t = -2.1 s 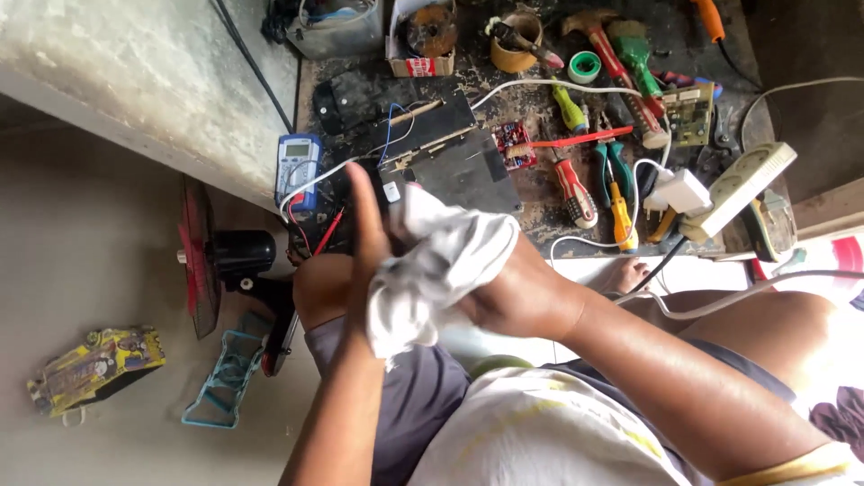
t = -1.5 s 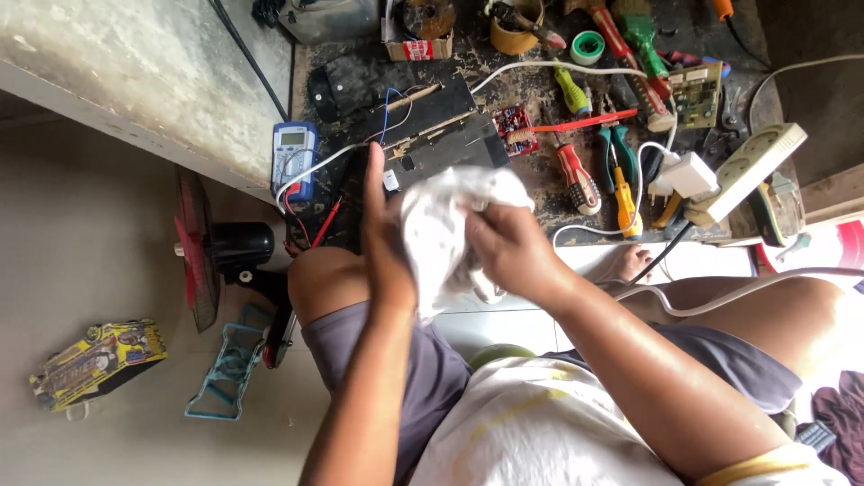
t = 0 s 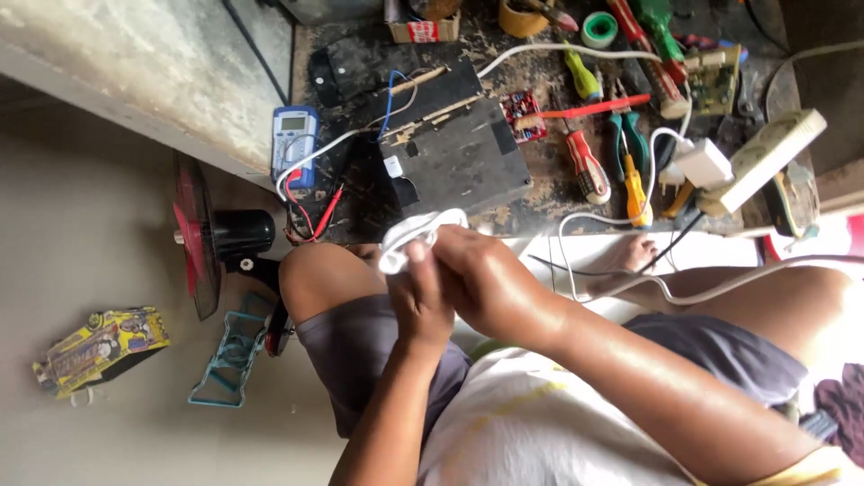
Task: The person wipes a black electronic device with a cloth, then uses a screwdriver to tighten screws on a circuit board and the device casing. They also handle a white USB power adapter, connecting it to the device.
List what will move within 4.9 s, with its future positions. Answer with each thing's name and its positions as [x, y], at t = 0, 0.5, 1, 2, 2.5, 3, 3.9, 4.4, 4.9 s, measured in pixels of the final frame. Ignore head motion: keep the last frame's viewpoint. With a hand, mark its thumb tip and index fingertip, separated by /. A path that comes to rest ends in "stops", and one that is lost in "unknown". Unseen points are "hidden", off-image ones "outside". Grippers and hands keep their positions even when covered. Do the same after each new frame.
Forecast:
white cloth rag: [419, 235] [396, 204] [350, 212] [325, 16] stops
red and white screwdriver: [585, 162] [585, 162] [585, 162] [557, 96] [626, 50] outside outside outside outside
left hand: [419, 249]/[436, 262] [360, 275]/[405, 215] [368, 250]/[340, 229] [350, 41]/[336, 4] [442, 90]/[444, 72] [459, 86]/[466, 71] [492, 66]/[498, 62] [485, 65]/[488, 69] [488, 72]/[491, 64]
right hand: [432, 260]/[440, 277] [430, 310]/[384, 270] [393, 320]/[365, 235] [561, 163]/[566, 119] [621, 71]/[651, 14] [563, 21]/outside [532, 25]/outside [507, 15]/outside outside

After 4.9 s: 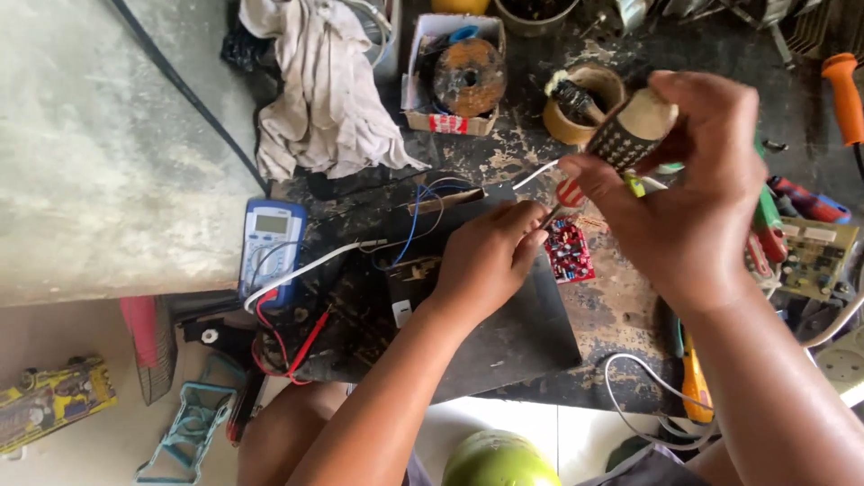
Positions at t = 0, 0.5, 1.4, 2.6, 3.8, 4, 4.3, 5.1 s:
red and white screwdriver: [614, 146] [590, 206] [740, 206] [651, 232] [726, 221] [773, 237] [767, 240] [747, 223]
left hand: [539, 231]/[542, 219] [536, 231]/[534, 230] [545, 243]/[545, 231] [563, 232]/[569, 231] [559, 239]/[536, 242] [536, 247]/[536, 233] [531, 241]/[530, 229] [532, 240]/[528, 234]
right hand: [566, 159]/[658, 89] [576, 220]/[596, 134] [600, 195]/[606, 128] [598, 256]/[661, 169] [661, 230]/[702, 157] [649, 238]/[710, 177] [642, 242]/[710, 179] [667, 234]/[784, 151]

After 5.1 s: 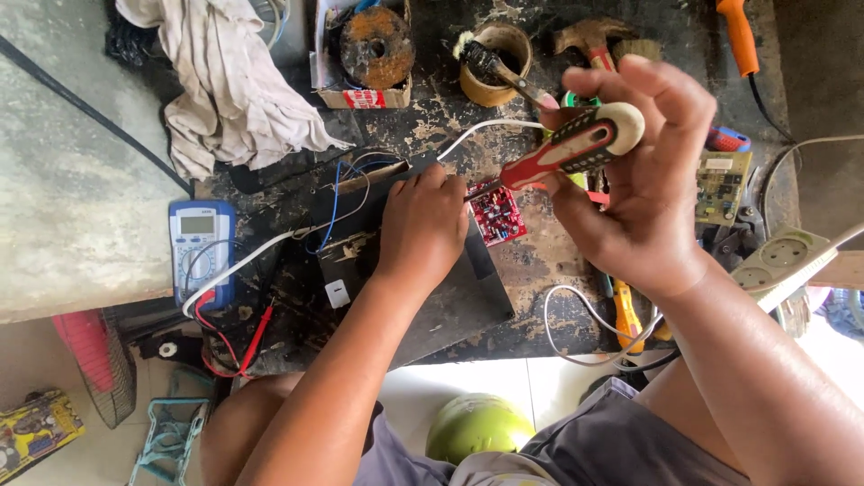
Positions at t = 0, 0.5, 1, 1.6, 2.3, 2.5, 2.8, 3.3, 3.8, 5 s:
red and white screwdriver: [567, 149] [722, 121] [692, 102] [641, 130] [561, 189] [556, 187] [561, 177] [558, 180] [550, 185] [509, 177]
black boxy electronic device: [414, 266] [412, 267] [411, 267] [412, 267] [374, 245] [373, 249] [370, 246] stops
red toothbrush: [591, 196] [591, 196] [594, 160] [547, 127] stops
left hand: [460, 203]/[455, 198] [459, 202]/[456, 200] [449, 205]/[457, 202] [446, 199]/[456, 194] [422, 190]/[423, 196] [413, 197]/[418, 182] [417, 197]/[420, 192] [432, 212]/[441, 211] [439, 216]/[447, 217] [446, 221]/[464, 199]
right hand: [549, 176]/[621, 79] [693, 130]/[765, 44] [681, 105]/[727, 58] [620, 130]/[688, 76] [534, 210]/[561, 167] [535, 204]/[559, 160] [553, 192]/[610, 144] [540, 195]/[592, 141] [533, 202]/[580, 144] [520, 205]/[544, 137]

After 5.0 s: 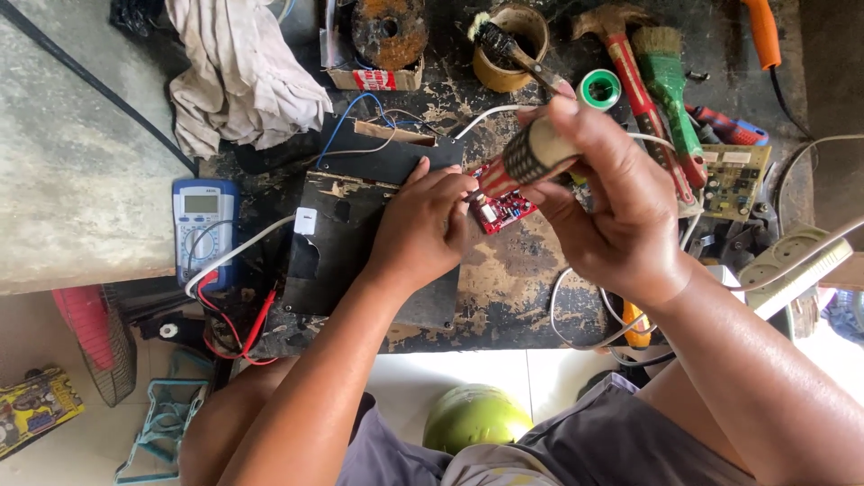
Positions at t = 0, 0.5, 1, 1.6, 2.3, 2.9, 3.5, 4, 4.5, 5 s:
red and white screwdriver: [527, 159] [527, 170] [540, 180] [554, 177] [585, 177] [555, 178] [574, 146] [607, 141] [581, 219] [462, 366]
black boxy electronic device: [378, 227] [375, 227] [377, 227] [376, 225] [375, 225] [366, 229] [364, 231] [365, 231] [365, 242] [354, 250]
small red circuit board: [501, 203] [501, 203] [501, 203] [501, 203] [501, 203] [498, 194] [487, 147] stops
left hand: [455, 208]/[474, 186] [464, 205]/[476, 183] [462, 206]/[481, 180] [463, 206]/[482, 181] [461, 210]/[482, 181] [451, 194]/[469, 179] [467, 208]/[492, 174] [481, 208]/[511, 182] [407, 259]/[435, 236] [429, 341]/[434, 327]
right hand: [536, 190]/[566, 117] [522, 208]/[561, 129] [539, 202]/[569, 130] [537, 201]/[582, 126] [583, 199]/[635, 127] [551, 202]/[563, 141] [555, 163]/[591, 111] [588, 158]/[638, 100] [564, 243]/[636, 157] [454, 376]/[480, 316]

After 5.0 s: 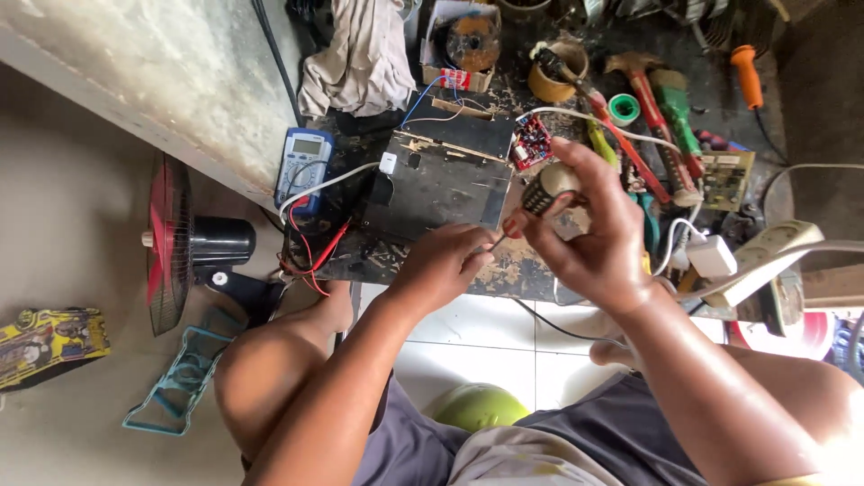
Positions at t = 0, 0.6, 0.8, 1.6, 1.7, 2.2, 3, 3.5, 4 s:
red and white screwdriver: [540, 198] [529, 221] [531, 224] [551, 236] [552, 236] [548, 242] [532, 260] [532, 259] [538, 263]
left hand: [485, 254]/[491, 243] [493, 251]/[495, 251] [494, 256]/[498, 255] [495, 256]/[503, 253] [496, 257]/[504, 253] [491, 258]/[503, 253] [479, 265]/[492, 255] stops
right hand: [530, 215]/[562, 149] [514, 233]/[552, 173] [516, 238]/[552, 178] [532, 244]/[582, 194] [530, 245]/[581, 196] [526, 248]/[557, 212] [527, 247]/[537, 226] [539, 270]/[522, 218] [545, 259]/[545, 225]

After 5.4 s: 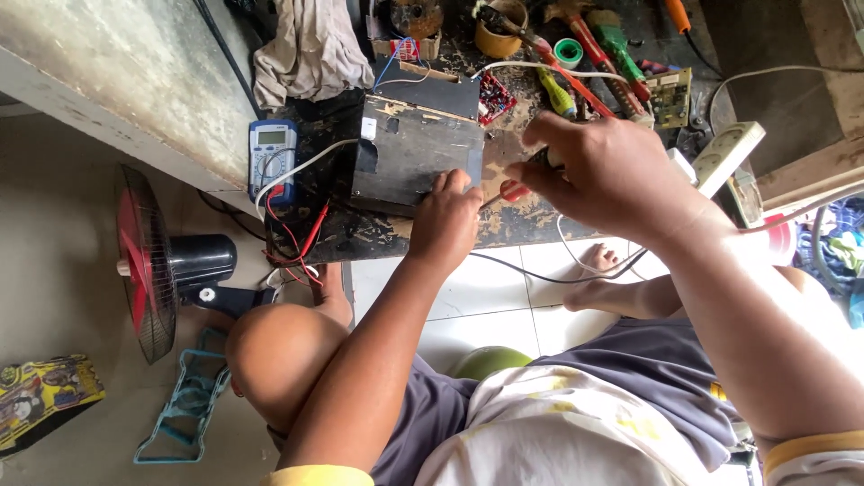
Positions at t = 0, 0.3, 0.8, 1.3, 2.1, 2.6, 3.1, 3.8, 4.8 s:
red and white screwdriver: [521, 184] [515, 184] [506, 192] [557, 163] [606, 69] [615, 49] [595, 45] [507, 102] [490, 107]
black boxy electronic device: [420, 139] [419, 138] [419, 138] [417, 140] [411, 141] [410, 146] [414, 140] [407, 159] [381, 136]
left hand: [469, 211]/[473, 203] [472, 214]/[473, 202] [471, 211]/[476, 198] [467, 209]/[472, 201] [490, 156]/[493, 152] [502, 119]/[508, 104] [345, 136]/[345, 120] [432, 222]/[425, 181] [451, 178]/[459, 178]
right hand: [518, 173]/[523, 143] [513, 171]/[519, 154] [510, 204]/[507, 183] [569, 162]/[560, 138] [606, 76]/[621, 48] [609, 54]/[621, 32] [600, 46]/[624, 10] [505, 105]/[524, 53] [492, 107]/[494, 52]

